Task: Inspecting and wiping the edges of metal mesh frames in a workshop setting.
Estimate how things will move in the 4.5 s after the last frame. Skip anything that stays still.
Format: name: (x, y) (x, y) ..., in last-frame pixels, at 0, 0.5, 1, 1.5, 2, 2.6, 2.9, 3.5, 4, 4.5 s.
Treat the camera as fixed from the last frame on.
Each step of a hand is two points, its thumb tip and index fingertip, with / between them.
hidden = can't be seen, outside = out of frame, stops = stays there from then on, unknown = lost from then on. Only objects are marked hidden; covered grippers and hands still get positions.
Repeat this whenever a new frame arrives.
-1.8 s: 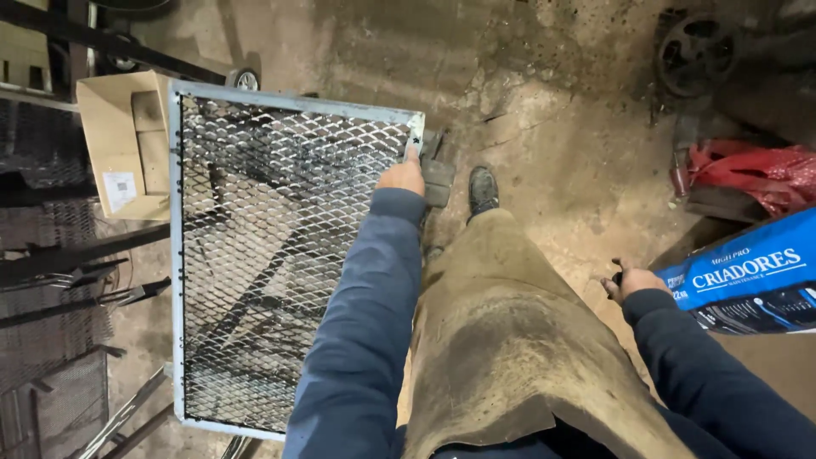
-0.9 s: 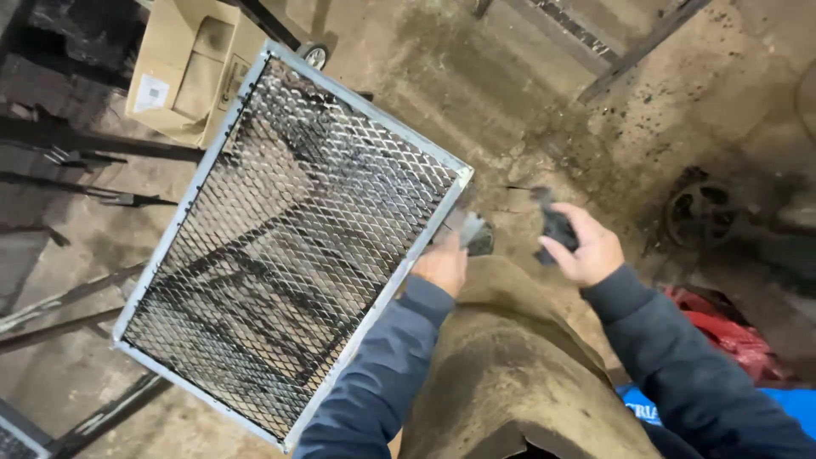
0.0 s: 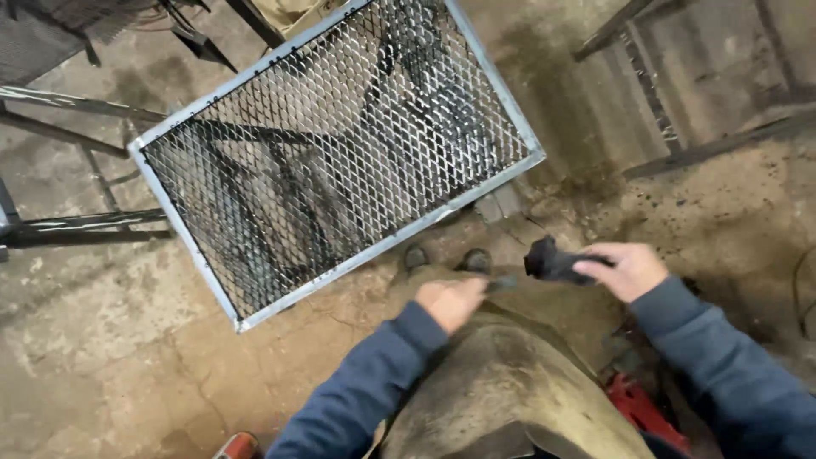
small metal scraper: (496, 284) (513, 284) (392, 290) (261, 331) (263, 329) (263, 326) (259, 326) (243, 293) (226, 271) (224, 255)
dark wiping rag: (556, 263) (534, 257) (536, 237) (517, 278) (471, 272) (469, 268) (469, 269) (480, 264) (442, 249) (409, 233)
left hand: (483, 296)/(483, 290) (518, 297)/(512, 279) (399, 312)/(378, 282) (269, 347)/(259, 330) (268, 352)/(259, 329) (274, 345)/(257, 324) (270, 341)/(253, 323) (252, 309)/(239, 291) (230, 278)/(220, 268) (230, 275)/(220, 259)
right hand: (577, 267)/(574, 256) (550, 277)/(547, 257) (549, 216)/(538, 213) (514, 277)/(522, 280) (465, 262)/(472, 254) (461, 260)/(469, 247) (460, 261)/(469, 248) (474, 257)/(482, 242) (439, 244)/(438, 221) (408, 226)/(398, 197)

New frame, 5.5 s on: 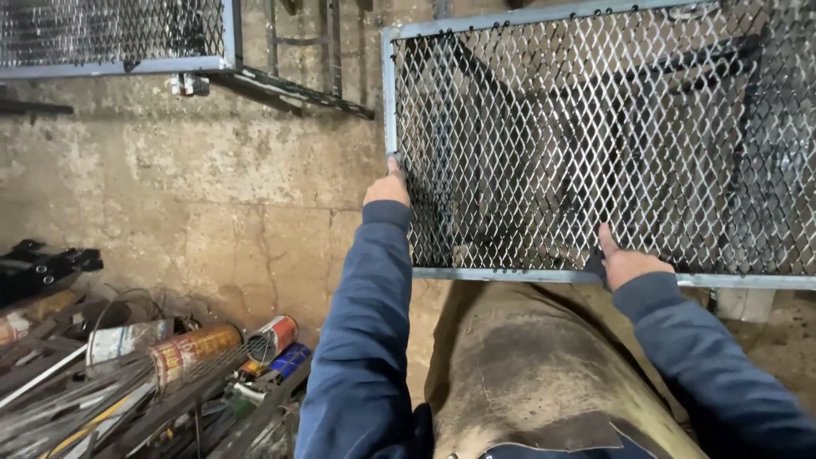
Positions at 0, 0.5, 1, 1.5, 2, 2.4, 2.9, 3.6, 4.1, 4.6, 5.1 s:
small metal scraper: (394, 161) (392, 147) (391, 121) (392, 128) (390, 98) (390, 69) (388, 59) (343, 63) (359, 264) (450, 370) (390, 398)
dark wiping rag: (597, 266) (594, 264) (595, 262) (598, 263) (599, 265) (600, 265) (599, 267) (601, 268) (614, 275) (457, 350) (402, 385)
left hand: (394, 176)/(388, 159) (394, 154)/(392, 146) (392, 128)/(391, 132) (398, 146)/(390, 127) (389, 115)/(387, 93) (393, 72)/(393, 81) (391, 64)/(388, 57) (354, 84)/(338, 59) (367, 275)/(354, 264) (452, 381)/(441, 357) (390, 411)/(390, 393)
right hand: (608, 260)/(604, 225) (611, 262)/(603, 224) (616, 260)/(605, 223) (616, 263)/(607, 227) (613, 264)/(606, 228) (623, 270)/(610, 227) (622, 272)/(610, 227) (619, 277)/(609, 234) (615, 267)/(619, 246) (482, 375)/(462, 348) (415, 398)/(409, 378)

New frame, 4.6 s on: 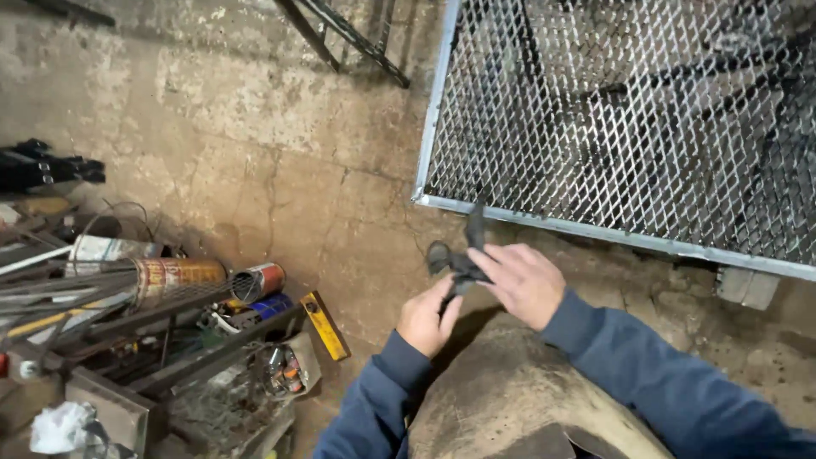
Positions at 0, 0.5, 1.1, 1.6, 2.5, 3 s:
small metal scraper: (453, 289) (387, 307) (323, 271) (339, 291) (341, 292) (354, 288)
dark wiping rag: (469, 256) (403, 295) (415, 243) (368, 292) (371, 267) (388, 291)
left hand: (453, 300)/(446, 276) (383, 321)/(389, 302) (317, 286)/(317, 263) (316, 299)/(332, 279) (338, 305)/(343, 279) (344, 298)/(350, 280)
right hand: (488, 287)/(476, 251) (414, 308)/(411, 289) (423, 247)/(433, 230) (381, 299)/(385, 287) (373, 288)/(381, 268) (397, 302)/(399, 289)

